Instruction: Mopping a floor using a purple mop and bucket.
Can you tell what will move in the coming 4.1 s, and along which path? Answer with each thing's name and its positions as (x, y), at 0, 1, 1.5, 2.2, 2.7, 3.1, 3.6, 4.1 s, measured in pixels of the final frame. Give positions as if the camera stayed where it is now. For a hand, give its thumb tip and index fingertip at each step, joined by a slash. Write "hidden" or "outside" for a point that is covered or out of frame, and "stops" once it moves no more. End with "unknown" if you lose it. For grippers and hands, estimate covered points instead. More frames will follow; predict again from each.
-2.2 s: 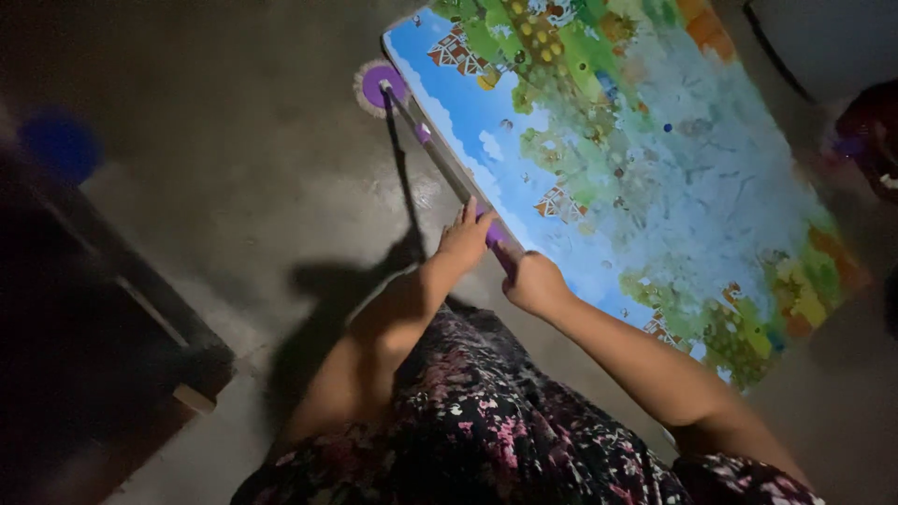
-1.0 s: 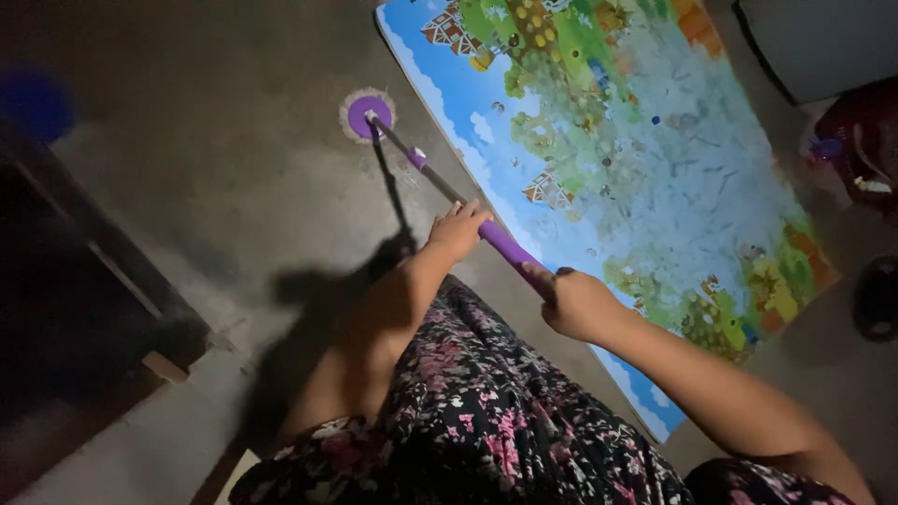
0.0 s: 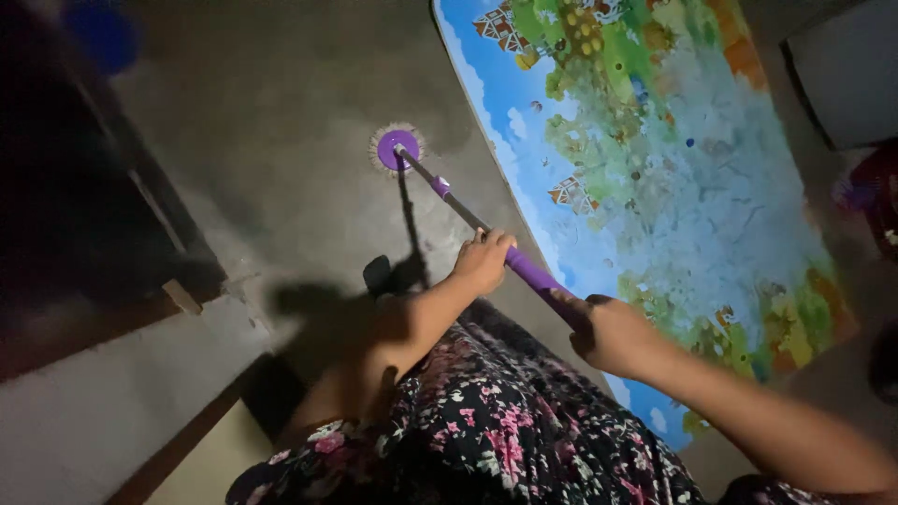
purple spin mop: (442, 189) (354, 112) (317, 69) (346, 135) (381, 208) (399, 246) (373, 224) (308, 183)
left hand: (498, 265)/(509, 242) (422, 201)/(431, 179) (389, 171)/(390, 136) (422, 221)/(423, 193) (454, 271)/(466, 254) (473, 306)/(487, 287) (458, 288)/(466, 267) (403, 248)/(403, 222)
right hand: (583, 339)/(556, 288) (481, 250)/(456, 207) (434, 203)/(408, 166) (484, 269)/(455, 231) (543, 338)/(505, 299) (575, 388)/(528, 342) (543, 352)/(502, 316) (469, 293)/(433, 258)

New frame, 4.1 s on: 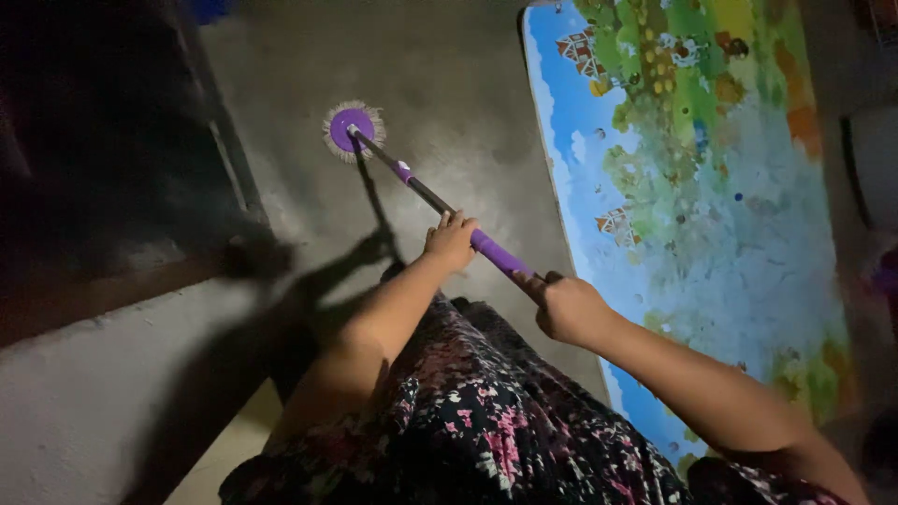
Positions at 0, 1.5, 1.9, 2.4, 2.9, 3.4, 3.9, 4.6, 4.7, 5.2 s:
purple spin mop: (404, 173) (356, 149) (384, 199) (414, 246) (429, 275) (379, 257) (330, 219) (278, 153) (269, 140) (244, 99)
left hand: (472, 251)/(476, 226) (430, 235)/(433, 203) (456, 269)/(458, 239) (485, 304)/(488, 276) (506, 335)/(508, 306) (460, 319)/(460, 288) (412, 295)/(409, 260) (364, 256)/(359, 219) (356, 248)/(350, 208) (339, 216)/(339, 180)
right hand: (549, 310)/(519, 269) (499, 277)/(467, 240) (536, 326)/(504, 291) (576, 378)/(538, 338) (601, 408)/(590, 389) (539, 387)/(506, 350) (471, 357)/(448, 318) (397, 298)/(372, 255) (386, 283)/(364, 243) (362, 242)/(343, 207)

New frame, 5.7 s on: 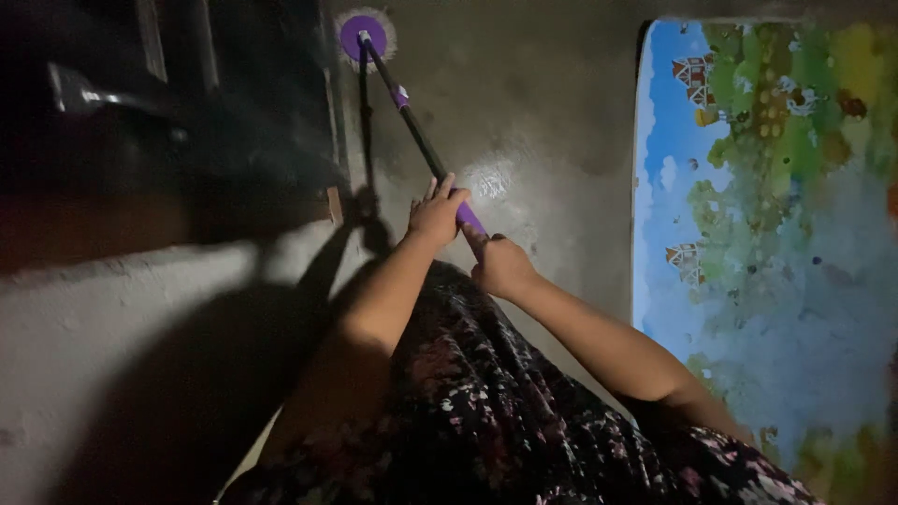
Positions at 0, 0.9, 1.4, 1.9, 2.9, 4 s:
purple spin mop: (401, 100) (415, 216) (420, 263) (431, 297) (478, 310) (406, 187)
left hand: (452, 220)/(467, 192) (474, 285)/(478, 278) (488, 339)/(489, 318) (505, 355)/(507, 333) (538, 385)/(548, 362) (453, 282)/(462, 248)
right hand: (483, 269)/(468, 222) (528, 394)/(521, 348) (545, 433)/(540, 401) (567, 468)/(546, 411) outside/(611, 460) (483, 345)/(479, 312)

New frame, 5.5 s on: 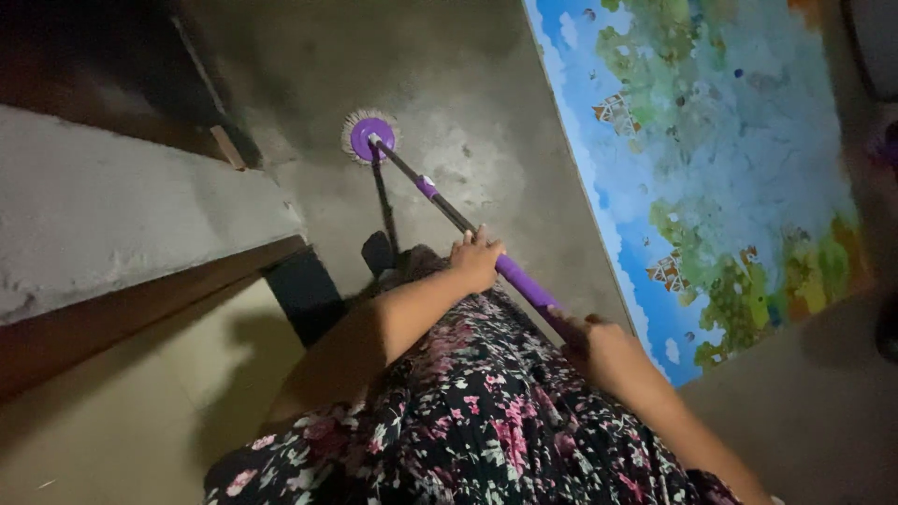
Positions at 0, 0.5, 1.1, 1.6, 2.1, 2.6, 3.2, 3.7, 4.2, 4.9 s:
purple spin mop: (427, 188) (442, 200) (393, 120) (366, 72) (411, 122) (465, 182) (486, 203) (463, 143) (443, 67) (450, 64)
left hand: (492, 275)/(500, 250) (502, 289)/(511, 265) (448, 225)/(452, 193) (428, 192)/(434, 157) (454, 219)/(464, 194) (505, 270)/(519, 247) (512, 293)/(530, 274) (489, 256)/(501, 228) (472, 208)/(491, 175) (483, 202)/(503, 175)
right hand: (568, 352)/(553, 311) (572, 365)/(562, 322) (492, 279)/(486, 240) (460, 229)/(457, 194) (512, 279)/(502, 243) (571, 347)/(566, 309) (569, 378)/(572, 341) (523, 315)/(526, 278) (489, 230)/(495, 198) (497, 230)/(502, 194)

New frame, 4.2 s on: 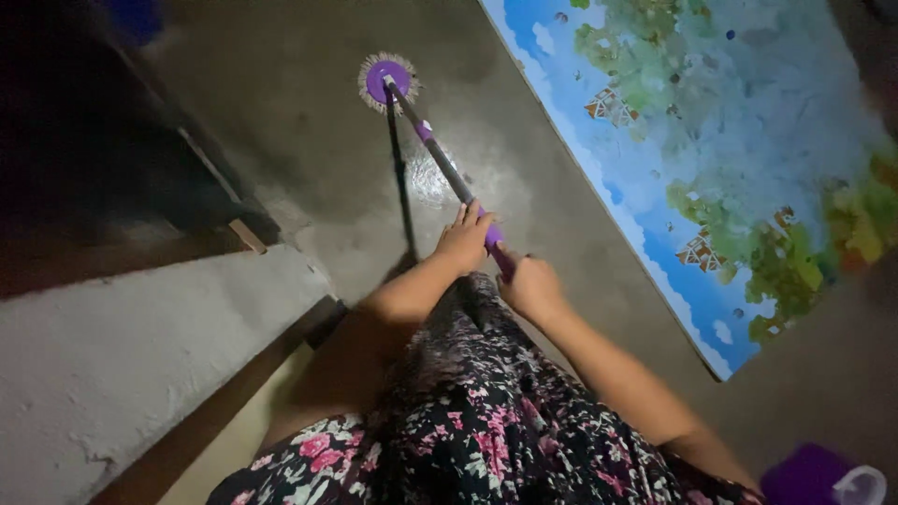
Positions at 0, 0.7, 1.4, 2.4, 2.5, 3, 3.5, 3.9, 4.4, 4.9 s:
purple spin mop: (425, 133) (431, 130) (489, 197) (526, 219) (520, 207) (505, 155) (493, 109) (495, 110) (518, 156) (555, 211)
left hand: (480, 252)/(493, 217) (489, 245)/(503, 215) (535, 295)/(553, 271) (572, 314)/(579, 303) (558, 300)/(564, 295) (535, 257)/(544, 252) (516, 229)/(531, 202) (516, 227)/(531, 202) (539, 262)/(555, 238) (579, 314)/(596, 294)
right hand: (499, 278)/(499, 245) (507, 276)/(505, 240) (578, 352)/(576, 313) (612, 385)/(610, 347) (604, 375)/(601, 337) (571, 311)/(570, 279) (545, 262)/(545, 230) (542, 268)/(547, 233) (577, 318)/(582, 280) (628, 383)/(630, 342)

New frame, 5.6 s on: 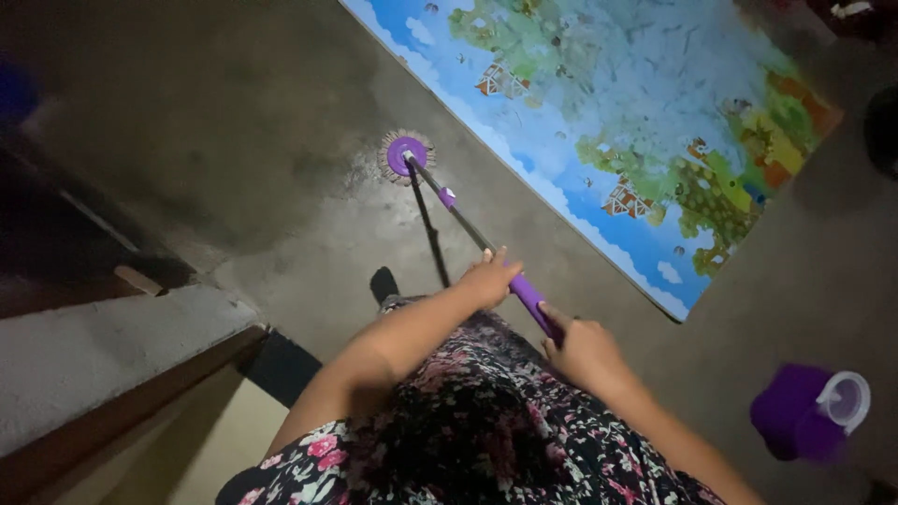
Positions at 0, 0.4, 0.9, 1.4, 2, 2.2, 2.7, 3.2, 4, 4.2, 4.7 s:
purple spin mop: (448, 199) (429, 160) (410, 103) (392, 56) (406, 71) (425, 88) (460, 133) (495, 172) (513, 192) (500, 179) (470, 131)
left hand: (506, 292)/(520, 268) (482, 257)/(493, 234) (462, 215)/(473, 187) (452, 177)/(461, 151) (456, 186)/(468, 161) (473, 201)/(486, 178) (505, 231)/(519, 214) (545, 273)/(556, 254) (571, 285)/(583, 267) (560, 274)/(572, 255) (525, 230)/(536, 205)
right hand: (545, 343)/(542, 303) (509, 299)/(509, 262) (483, 236)/(482, 204) (463, 186)/(458, 161) (479, 201)/(477, 169) (499, 221)/(496, 189) (548, 272)/(540, 236) (594, 322)/(588, 282) (630, 338)/(619, 296) (612, 324)/(601, 282) (563, 262)/(558, 224)

